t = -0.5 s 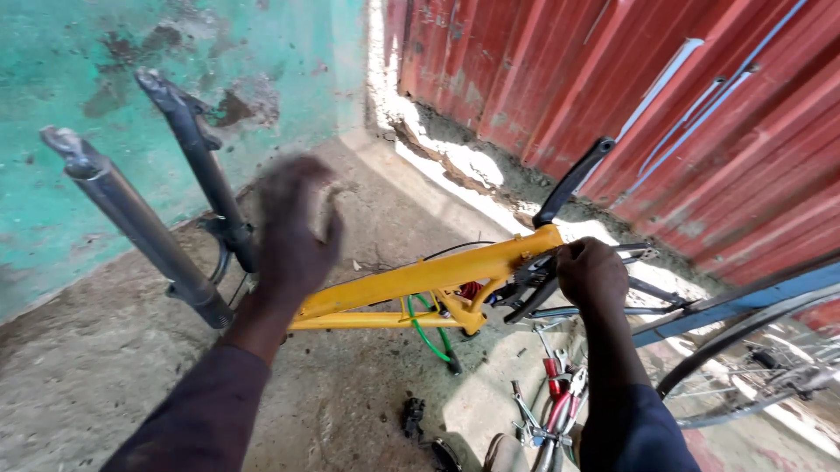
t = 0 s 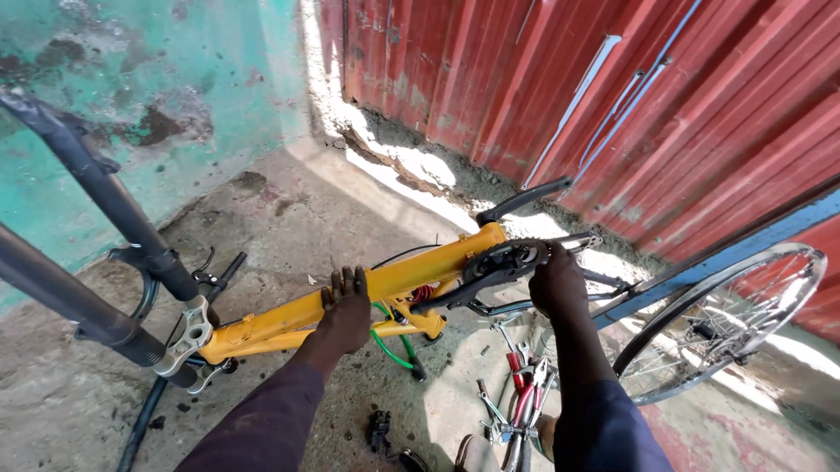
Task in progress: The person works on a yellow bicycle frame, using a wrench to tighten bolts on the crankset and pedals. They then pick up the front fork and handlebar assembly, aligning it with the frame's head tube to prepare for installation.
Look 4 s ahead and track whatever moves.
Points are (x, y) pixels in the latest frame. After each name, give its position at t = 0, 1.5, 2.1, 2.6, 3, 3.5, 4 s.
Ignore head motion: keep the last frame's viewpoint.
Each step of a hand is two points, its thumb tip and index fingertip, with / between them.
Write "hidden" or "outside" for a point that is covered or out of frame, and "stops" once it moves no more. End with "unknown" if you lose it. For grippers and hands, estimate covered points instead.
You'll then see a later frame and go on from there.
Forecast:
black bicycle crankset: (501, 265) (512, 264) (513, 262) (518, 261) (517, 261) (505, 263) (512, 260)
left hand: (362, 321)/(358, 270) (385, 308)/(369, 282) (438, 295)/(423, 251) (448, 289)/(433, 250) (452, 295)/(433, 249) (451, 297)/(433, 247) (450, 302)/(432, 250)
right hand: (541, 274)/(548, 258) (577, 216)/(577, 211) (606, 231)/(606, 212) (601, 226)/(602, 206) (593, 225)/(604, 206) (588, 250)/(617, 239) (559, 220)/(581, 210)

